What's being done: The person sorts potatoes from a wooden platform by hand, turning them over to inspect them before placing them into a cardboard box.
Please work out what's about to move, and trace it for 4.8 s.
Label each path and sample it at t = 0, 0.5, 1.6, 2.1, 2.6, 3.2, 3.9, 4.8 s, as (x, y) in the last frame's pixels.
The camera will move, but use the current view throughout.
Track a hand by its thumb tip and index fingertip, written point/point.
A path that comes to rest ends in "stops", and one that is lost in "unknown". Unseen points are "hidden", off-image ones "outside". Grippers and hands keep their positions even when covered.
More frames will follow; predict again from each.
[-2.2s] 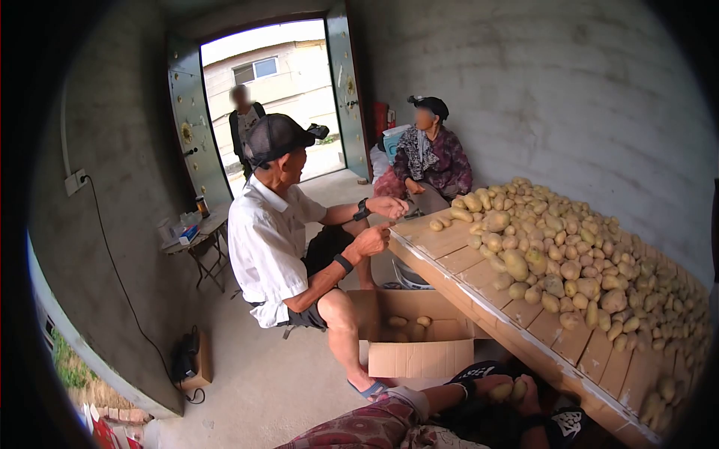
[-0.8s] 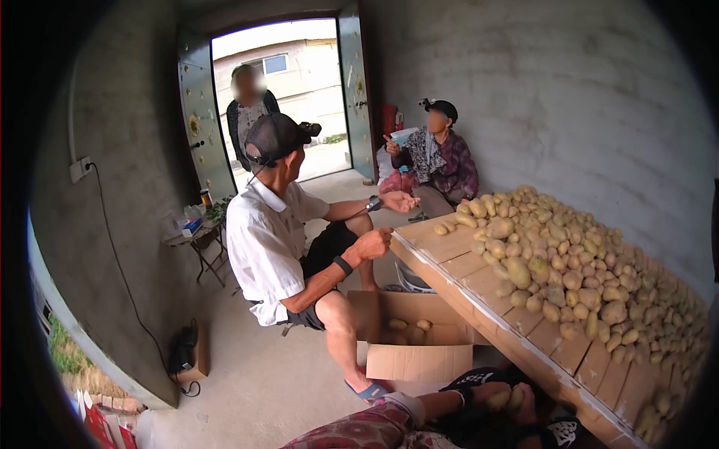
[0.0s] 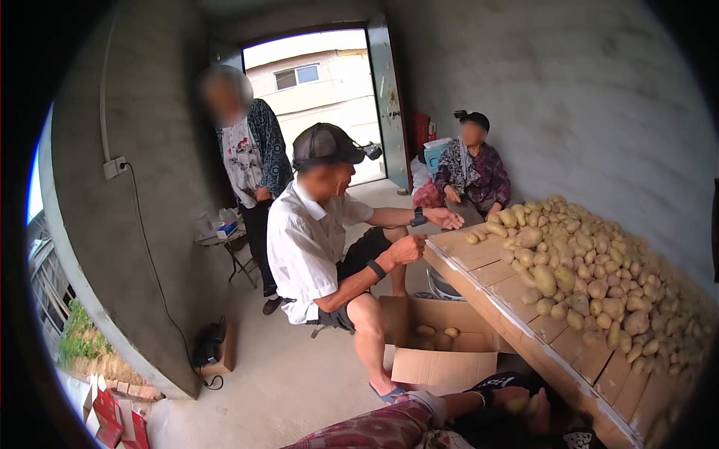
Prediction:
small yellow potato: (515, 405) (516, 405) (516, 407) (514, 401) (513, 401) (526, 408) (533, 411) (540, 406)
left hand: (524, 405)/(527, 403) (528, 403)/(527, 407) (525, 405)/(529, 407) (523, 393)/(526, 400) (514, 406)/(526, 395) (518, 408)/(532, 398) (524, 393)/(529, 399) (486, 181)/(483, 176)
right hand: (517, 411)/(535, 396) (518, 417)/(542, 395) (517, 414)/(534, 397) (540, 399)/(537, 402) (534, 403)/(531, 403) (536, 399)/(531, 398) (541, 399)/(536, 401) (551, 394)/(549, 394)

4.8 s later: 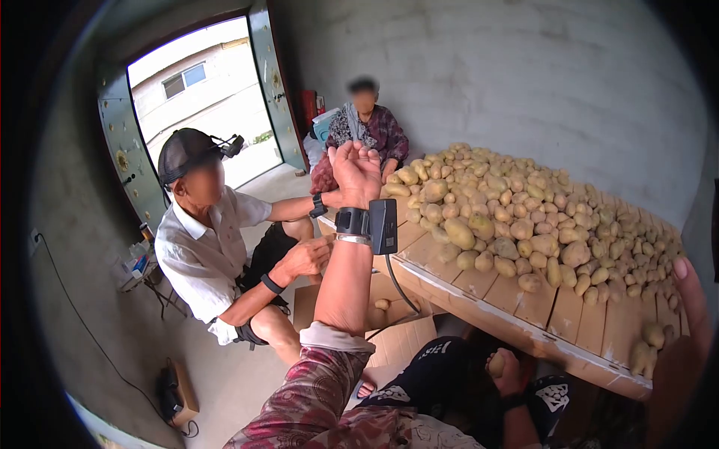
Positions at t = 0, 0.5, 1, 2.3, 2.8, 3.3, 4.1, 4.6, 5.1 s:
small yellow potato: (495, 365) (502, 362) (496, 365) (478, 368) (475, 375) (479, 364) hidden hidden hidden
left hand: (355, 146)/(352, 141) (485, 353)/(489, 347) (470, 396)/(472, 394) (477, 383)/(474, 373) (470, 389)/(475, 385) (478, 357)/(486, 367) (469, 389)/(484, 376) (471, 390)/(483, 376) (472, 384)/(481, 378)
right hand: (502, 350)/(500, 350) (511, 349)/(506, 349) (504, 350)/(500, 351) (488, 357)/(482, 357) (476, 360)/(476, 361) (477, 358)/(478, 358) (480, 370)/(483, 370) (472, 375)/(474, 370) (470, 379)/(469, 370)

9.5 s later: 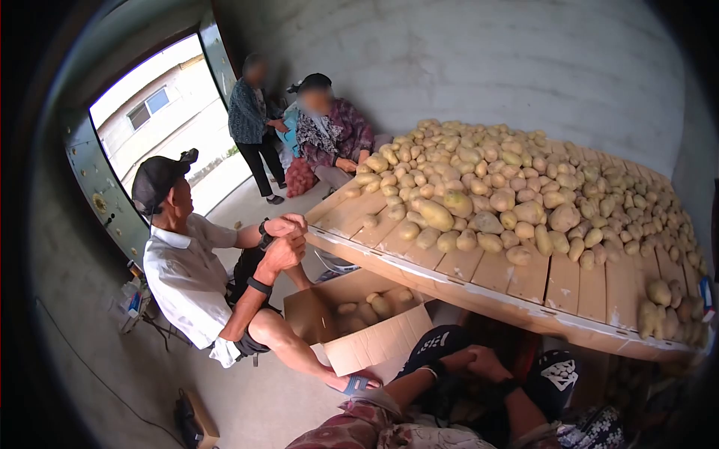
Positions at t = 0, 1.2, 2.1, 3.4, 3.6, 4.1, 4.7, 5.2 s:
large tan potato: (564, 218) (564, 218) (564, 218) (564, 218) (564, 218) (552, 203) (563, 222) (561, 240)
left hand: (476, 372)/(481, 362) (475, 371)/(480, 361) (474, 374)/(478, 362) (479, 369)/(494, 354) (476, 365)/(493, 350) (482, 351)/(494, 344) (482, 348)/(493, 344) (484, 344)/(493, 343)
right hand: (467, 364)/(464, 354) (468, 365)/(464, 357) (466, 364)/(462, 356) (532, 241)/(553, 227) (534, 233)/(549, 215) (537, 219)/(552, 204) (559, 233)/(560, 215) (554, 236)/(564, 226)

